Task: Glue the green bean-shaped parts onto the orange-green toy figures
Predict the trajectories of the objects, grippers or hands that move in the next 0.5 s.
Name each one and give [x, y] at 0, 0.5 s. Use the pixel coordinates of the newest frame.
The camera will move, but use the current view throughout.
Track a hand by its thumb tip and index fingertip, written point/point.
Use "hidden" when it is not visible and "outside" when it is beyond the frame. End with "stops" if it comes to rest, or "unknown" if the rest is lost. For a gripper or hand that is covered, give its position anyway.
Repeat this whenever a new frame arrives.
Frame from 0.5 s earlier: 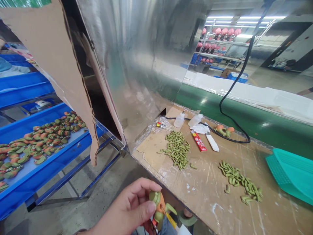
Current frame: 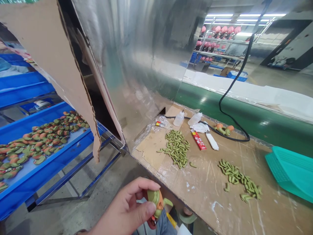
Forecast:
left hand: [156, 202]/[158, 189] [157, 192]/[157, 185]

